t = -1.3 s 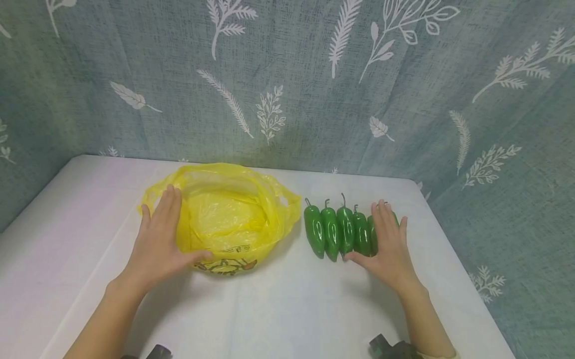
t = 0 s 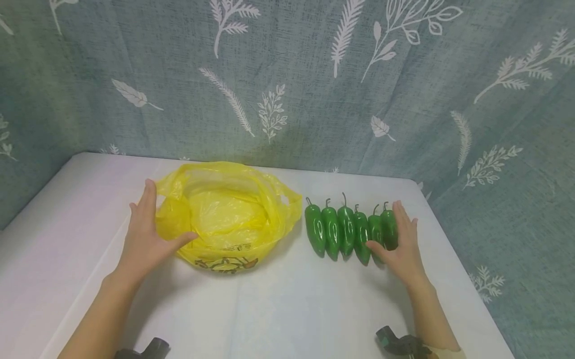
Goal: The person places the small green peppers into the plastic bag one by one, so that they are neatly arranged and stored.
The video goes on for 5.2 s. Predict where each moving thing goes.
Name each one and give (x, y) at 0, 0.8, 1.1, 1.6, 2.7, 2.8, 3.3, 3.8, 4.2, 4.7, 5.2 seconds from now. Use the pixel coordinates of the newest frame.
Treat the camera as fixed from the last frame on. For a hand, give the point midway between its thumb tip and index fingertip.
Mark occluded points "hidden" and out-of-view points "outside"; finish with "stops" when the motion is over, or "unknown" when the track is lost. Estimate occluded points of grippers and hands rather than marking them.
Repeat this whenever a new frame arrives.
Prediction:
small green pepper: (390, 228) (390, 228) (390, 228) (390, 228) (390, 228) (395, 229) (398, 227) (401, 228) (401, 225) (394, 221) (382, 218)
left hand: (169, 209) (153, 205) (155, 207) (156, 210) (165, 212) stops
right hand: (372, 220) (390, 220) (395, 220) (396, 222) (390, 226) (389, 227) (388, 227) (394, 228) (394, 225) (389, 221) (377, 219)

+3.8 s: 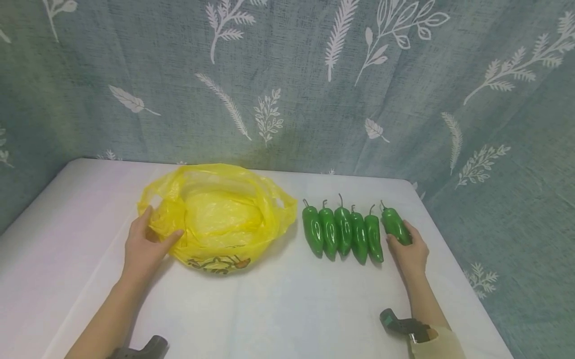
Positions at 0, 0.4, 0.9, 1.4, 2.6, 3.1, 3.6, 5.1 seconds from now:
small green pepper: (396, 226) (396, 224) (390, 220) (379, 217) (344, 209) (333, 205) (320, 199) (284, 179)
right hand: (390, 227) (390, 224) (384, 221) (373, 219) (339, 211) (327, 207) (315, 200) (278, 181)

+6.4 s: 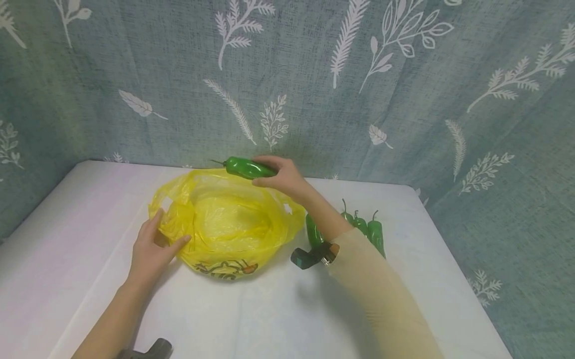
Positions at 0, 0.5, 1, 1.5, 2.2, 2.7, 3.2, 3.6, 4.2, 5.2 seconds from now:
small green pepper: (250, 170) (234, 173) (234, 177) (230, 187) (233, 193) (235, 196) stops
right hand: (245, 170) (230, 174) (230, 178) (226, 187) (230, 192) (232, 195) (233, 195) (233, 192) (232, 185) (250, 187)

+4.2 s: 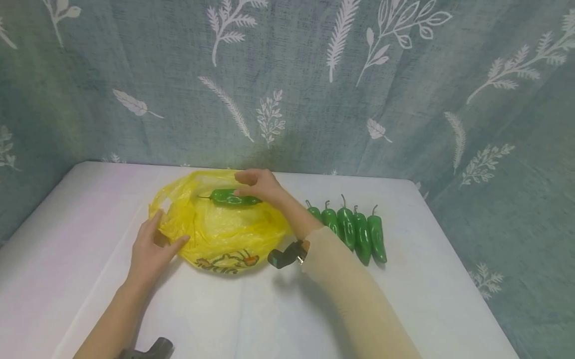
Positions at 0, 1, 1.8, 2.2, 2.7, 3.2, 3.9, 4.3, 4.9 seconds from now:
right hand: (229, 183) (246, 184) (274, 184) (289, 188) (310, 191) (328, 194) (355, 197) (366, 202) (375, 205)

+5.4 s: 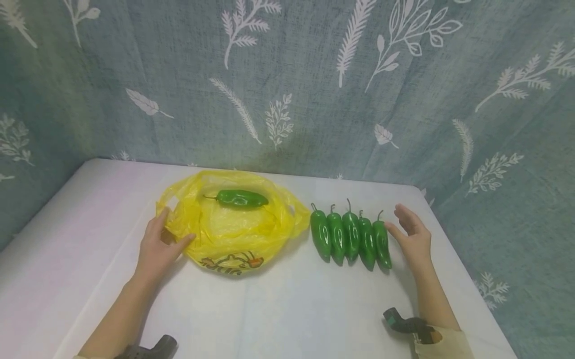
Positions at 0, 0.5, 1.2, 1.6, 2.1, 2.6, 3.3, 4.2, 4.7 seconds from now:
small green pepper: (382, 244) (382, 244) (382, 244) (387, 243) (392, 242) (396, 241) (395, 236) (385, 223) (375, 216)
right hand: (384, 213) (379, 220) (375, 226) (376, 228) (381, 227) (387, 226) (386, 220) (372, 208) (361, 200)

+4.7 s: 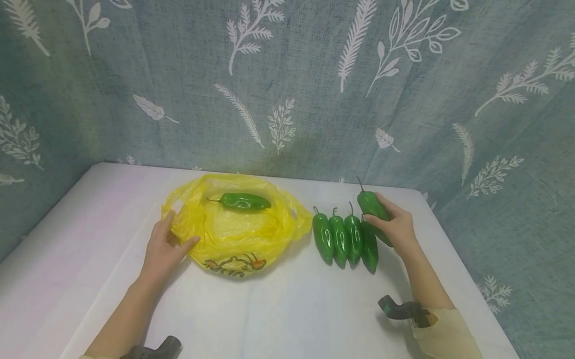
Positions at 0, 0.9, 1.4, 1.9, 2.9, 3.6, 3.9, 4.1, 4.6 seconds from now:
small green pepper: (376, 216) (344, 199) (332, 194) (316, 189) (287, 184) (259, 188) (251, 191) (251, 191) (244, 200)
right hand: (362, 203) (329, 192) (317, 187) (301, 185) (272, 178) (247, 188) (240, 189) (238, 190) (234, 198)

